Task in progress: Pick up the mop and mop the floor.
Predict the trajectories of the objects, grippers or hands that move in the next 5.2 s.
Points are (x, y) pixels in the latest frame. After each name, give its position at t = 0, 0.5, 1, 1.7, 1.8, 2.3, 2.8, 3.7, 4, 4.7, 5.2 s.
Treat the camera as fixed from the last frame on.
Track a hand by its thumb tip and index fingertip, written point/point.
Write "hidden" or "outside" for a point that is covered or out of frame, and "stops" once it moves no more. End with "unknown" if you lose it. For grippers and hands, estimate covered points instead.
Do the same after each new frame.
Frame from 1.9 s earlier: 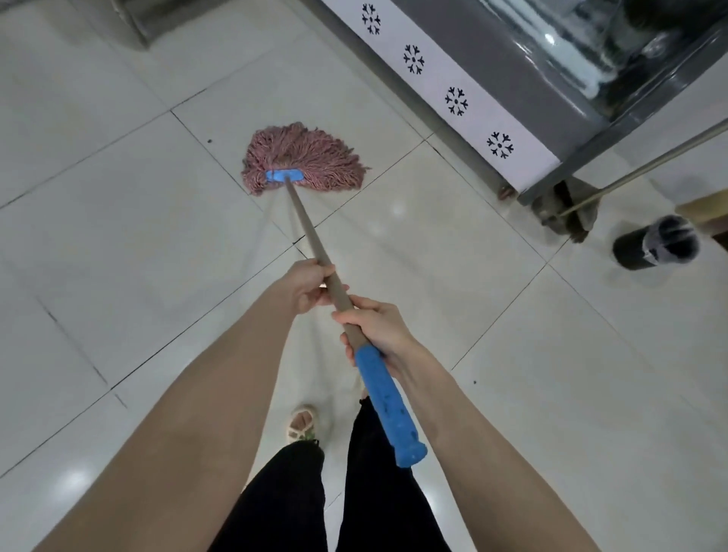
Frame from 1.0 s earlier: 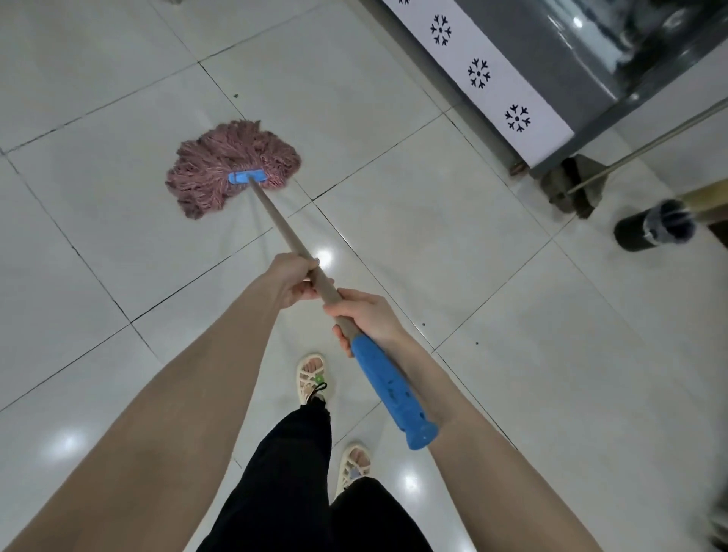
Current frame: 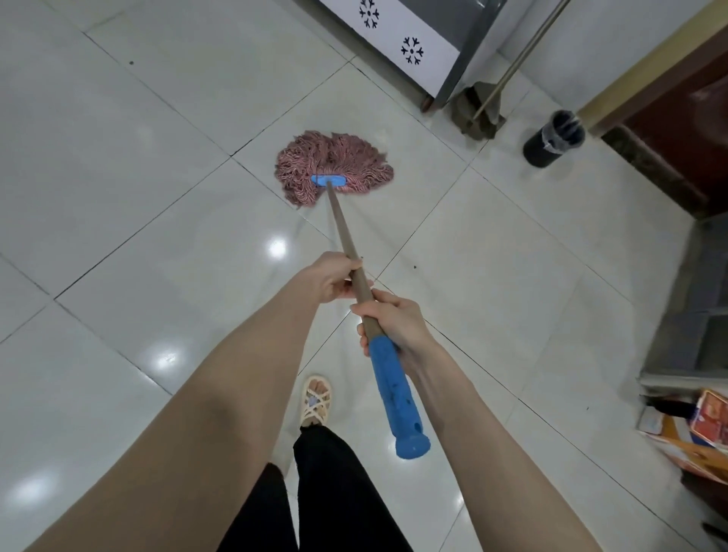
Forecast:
pink string mop with blue grip: (346, 237) (131, 332) outside outside outside outside outside outside outside outside outside
left hand: (361, 262)/(364, 267) (184, 345)/(195, 343) outside outside outside outside outside outside outside outside outside
right hand: (350, 310)/(352, 296) (151, 440)/(172, 394) outside outside outside outside outside outside outside outside outside

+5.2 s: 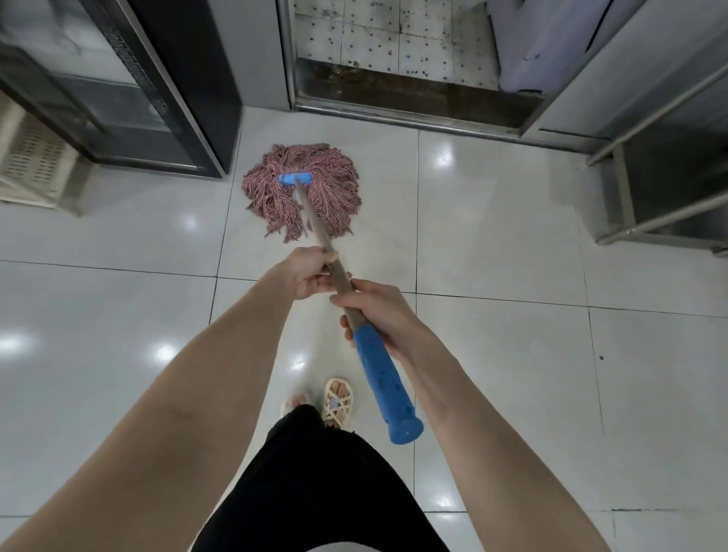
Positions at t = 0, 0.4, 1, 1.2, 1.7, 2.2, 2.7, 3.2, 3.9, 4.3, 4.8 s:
pink string mop with blue grip: (321, 233) (297, 148) (338, 119) (401, 136) (612, 198) (581, 228) (426, 322) (456, 425) outside outside outside
left hand: (338, 255)/(341, 260) (313, 179)/(316, 186) (354, 156)/(355, 161) (412, 170)/(411, 174) (604, 231)/(601, 235) (574, 254)/(568, 257) (431, 342)/(432, 343) (465, 438)/(465, 438) outside outside outside
right hand: (331, 301)/(332, 290) (297, 195)/(301, 190) (358, 171)/(359, 167) (428, 187)/(424, 189) (622, 249)/(612, 246) (596, 285)/(587, 275) (456, 419)/(447, 398) (504, 548)/(493, 523) outside outside outside

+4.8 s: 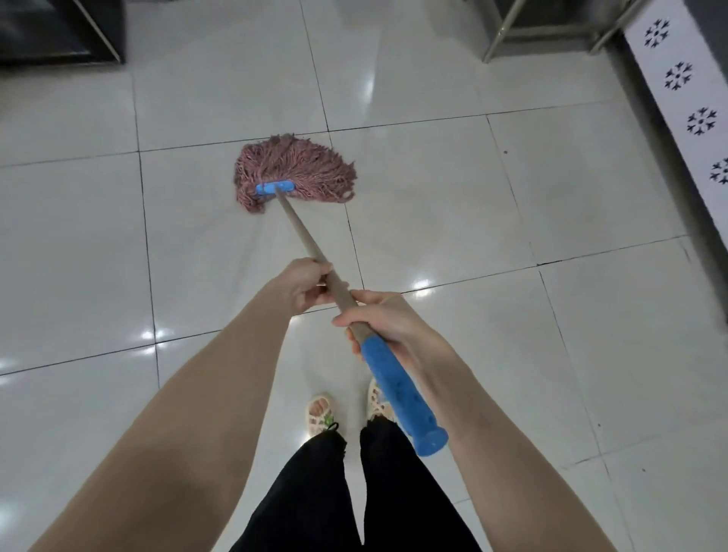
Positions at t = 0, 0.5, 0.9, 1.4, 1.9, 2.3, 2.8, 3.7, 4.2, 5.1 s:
pink string mop with blue grip: (309, 242) (365, 347) (546, 436) (612, 513) outside outside outside outside outside outside
left hand: (330, 267)/(336, 271) (391, 357)/(393, 360) (554, 444)/(548, 439) (601, 512)/(595, 506) outside outside outside outside outside outside
right hand: (334, 325)/(335, 299) (430, 447)/(422, 419) outside/(603, 518) outside outside outside outside outside outside outside

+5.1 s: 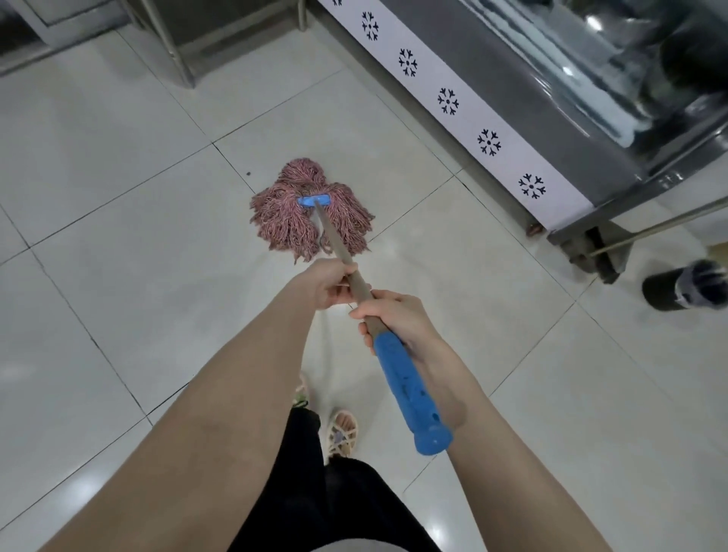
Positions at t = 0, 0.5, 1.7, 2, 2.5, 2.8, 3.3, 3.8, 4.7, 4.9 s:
pink string mop with blue grip: (339, 246) (304, 89) (365, 103) (457, 198) (432, 223) (347, 202) (265, 193) (371, 323) (486, 482) (498, 408)
left hand: (357, 269)/(359, 273) (320, 123)/(324, 134) (375, 137)/(377, 144) (463, 229)/(459, 235) (430, 251)/(430, 249) (352, 232)/(354, 235) (280, 222)/(284, 226) (379, 355)/(380, 355) (487, 510)/(485, 517) (497, 443)/(492, 443)
right hand: (352, 317)/(353, 307) (306, 123)/(307, 116) (364, 148)/(378, 152) (457, 244)/(459, 246) (410, 268)/(421, 261) (319, 252)/(332, 248) (250, 245)/(261, 242) (345, 406)/(358, 393) outside (490, 512)/(491, 487)

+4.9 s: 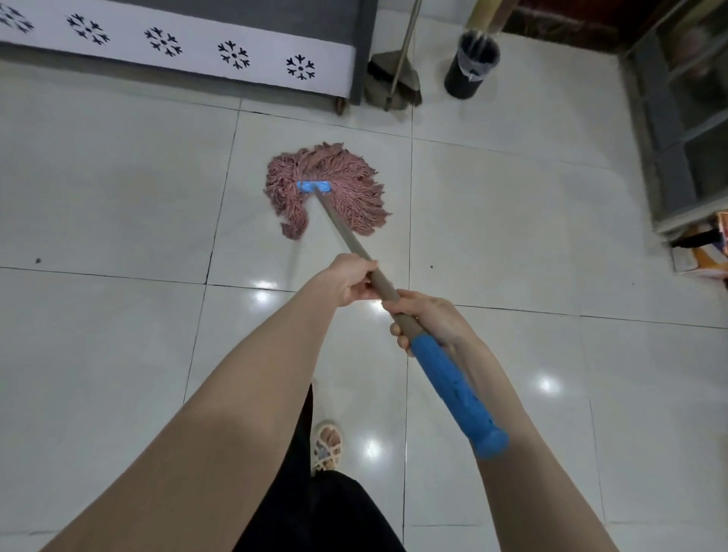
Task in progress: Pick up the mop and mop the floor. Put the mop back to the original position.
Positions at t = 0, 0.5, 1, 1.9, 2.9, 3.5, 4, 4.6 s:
pink string mop with blue grip: (348, 237) (301, 63) (299, 18) (336, 110) (439, 203) (494, 192) (484, 101) outside
left hand: (378, 264)/(378, 268) (328, 102)/(329, 108) (318, 49)/(320, 56) (356, 139)/(360, 147) (458, 212)/(463, 216) (490, 200)/(490, 208) (452, 96)/(451, 112) outside
right hand: (380, 305)/(383, 293) (323, 96)/(328, 99) (315, 43)/(318, 54) (385, 136)/(380, 136) (516, 227)/(508, 230) (565, 218)/(544, 223) (537, 44)/(524, 76) outside

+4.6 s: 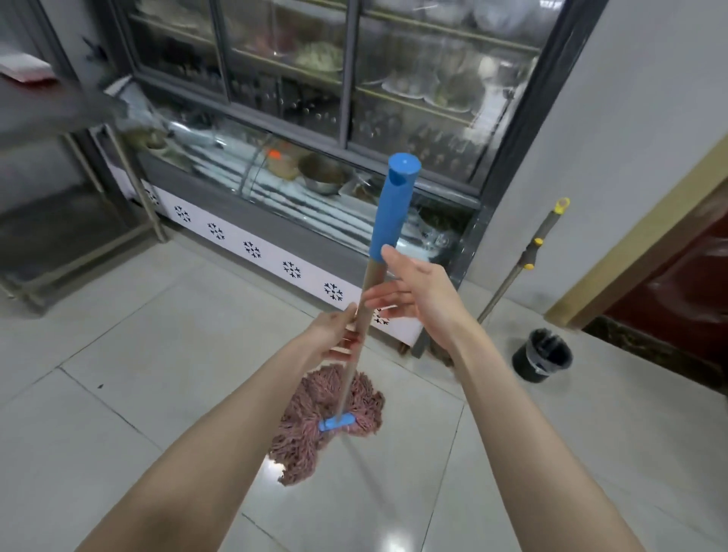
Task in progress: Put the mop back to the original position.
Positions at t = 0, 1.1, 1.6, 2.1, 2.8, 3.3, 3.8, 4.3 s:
pink string mop with blue grip: (365, 313) (370, 211) (375, 215) (401, 159) (625, 130) outside outside outside
left hand: (359, 299)/(364, 324) (369, 228)/(370, 228) (373, 232)/(375, 233) (397, 186)/(400, 184) (608, 162)/(612, 166) outside outside outside
right hand: (381, 246)/(371, 262) (374, 185)/(368, 190) (376, 194)/(371, 204) (408, 127)/(399, 139) (678, 72)/(656, 84) outside outside outside

